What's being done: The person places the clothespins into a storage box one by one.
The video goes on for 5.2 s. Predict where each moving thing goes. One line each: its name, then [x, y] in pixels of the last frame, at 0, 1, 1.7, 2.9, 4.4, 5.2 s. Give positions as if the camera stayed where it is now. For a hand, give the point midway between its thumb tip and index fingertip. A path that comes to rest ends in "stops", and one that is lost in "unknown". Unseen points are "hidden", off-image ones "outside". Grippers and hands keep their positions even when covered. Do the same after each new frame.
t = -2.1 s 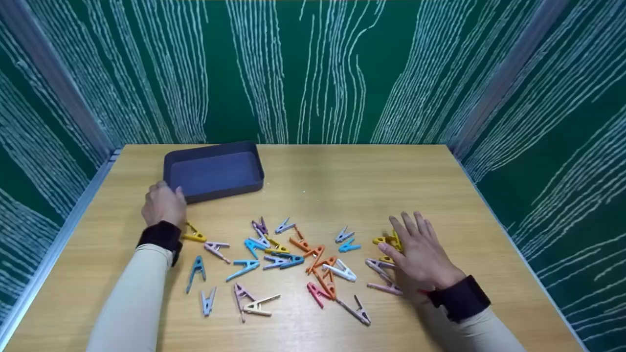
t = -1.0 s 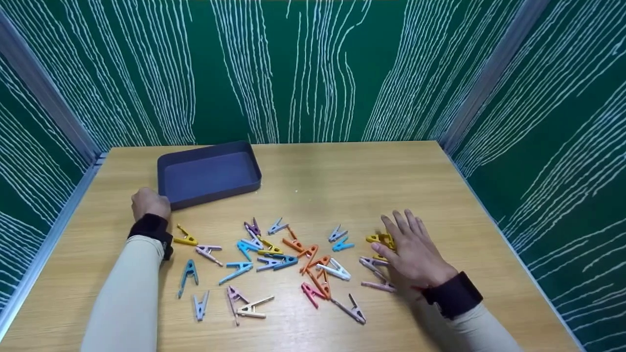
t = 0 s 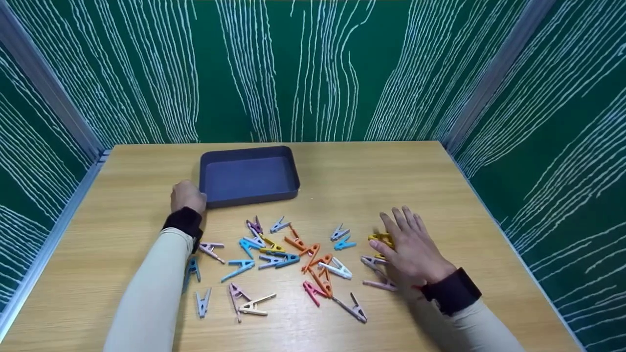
dark gray storage tray: [249, 176] [284, 181] [298, 185] [304, 191] stops
left hand: [214, 195] [248, 197] [262, 200] [266, 206] [266, 210] [270, 203]
right hand: [389, 226] [373, 209] [367, 199] [368, 204] [370, 210] [385, 211]

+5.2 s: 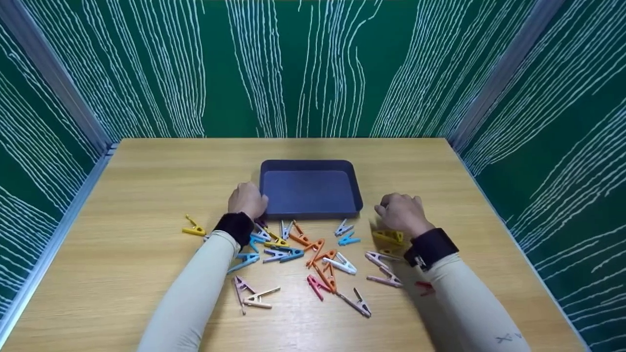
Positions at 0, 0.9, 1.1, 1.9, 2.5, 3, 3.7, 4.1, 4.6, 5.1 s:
yellow clothespin: [383, 236] [383, 235] [383, 235] [371, 214] [341, 192] [330, 196] stops
right hand: [390, 208] [398, 236] [398, 235] [386, 216] [355, 195] [346, 187] [360, 196] [392, 206] [408, 224] [409, 227]

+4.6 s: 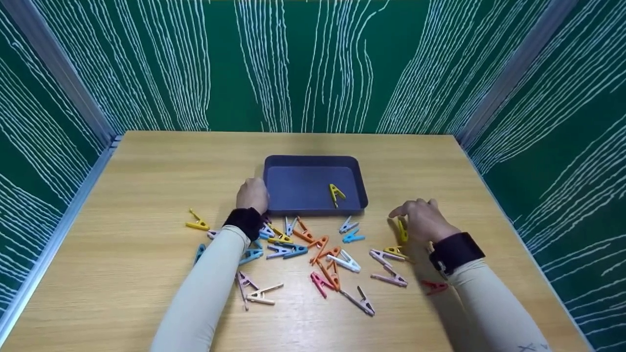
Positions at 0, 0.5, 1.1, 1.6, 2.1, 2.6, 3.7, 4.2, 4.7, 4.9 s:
bright yellow clothespin: [403, 231] [402, 232] [388, 213] [361, 188] [343, 183] [351, 182] stops
right hand: [414, 223] [415, 225] [404, 213] [376, 191] [359, 185] [358, 179] [390, 204] [410, 240] [418, 252] [419, 251]

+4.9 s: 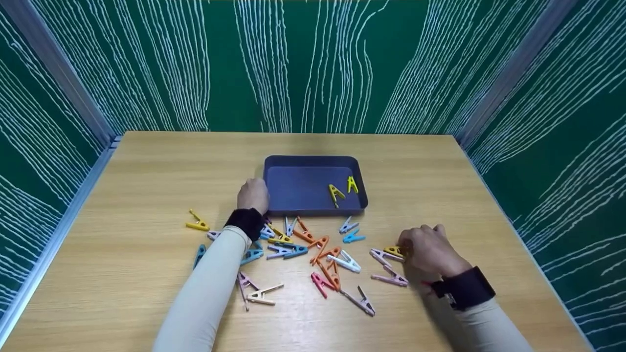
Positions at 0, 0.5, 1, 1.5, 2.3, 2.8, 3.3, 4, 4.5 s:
golden yellow clothespin: [393, 251] [383, 229] [353, 200] [338, 184] [321, 195] stops
left hand: [276, 189] [276, 188] [276, 188] [276, 188] [276, 189] [277, 189] [277, 188] [269, 191] [216, 209]
right hand: [419, 251] [401, 231] [368, 206] [352, 189] [340, 184] [367, 182] [379, 197] stops

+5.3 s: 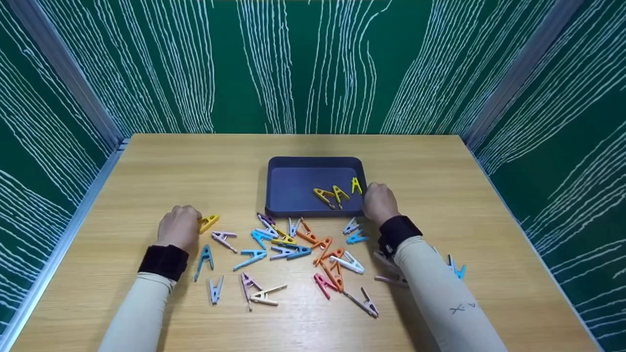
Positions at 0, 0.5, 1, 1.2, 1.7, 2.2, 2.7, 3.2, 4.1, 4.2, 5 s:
yellow clothespin: [207, 223] [208, 221] [238, 200] [262, 190] [291, 185] [290, 189] stops
pale pink clothespin: [223, 240] [223, 240] [223, 240] [223, 240] [223, 240] [223, 240] [223, 240] [223, 240] [234, 231] [235, 224] [284, 190]
left hand: [209, 225] [215, 223] [251, 202] [275, 194] [302, 188] [300, 185] [277, 187] [242, 217] [243, 229] [243, 227] [292, 193]

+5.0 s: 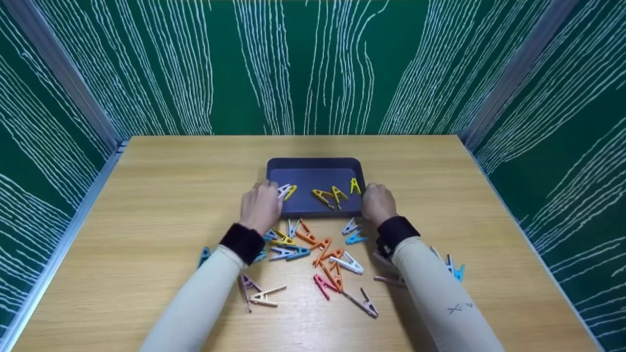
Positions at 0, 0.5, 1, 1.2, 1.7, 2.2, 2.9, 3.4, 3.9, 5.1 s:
pale pink clothespin: [283, 191] [299, 194] [296, 203] stops
light blue clothespin: [259, 256] [259, 256] [259, 256] [259, 256] [259, 256] [259, 256] [254, 256] [270, 230] [291, 201] [303, 189]
left hand: [291, 194] [309, 192] [293, 194] [284, 198] [262, 216] [263, 252] [253, 259] [275, 237] [296, 210] [308, 183]

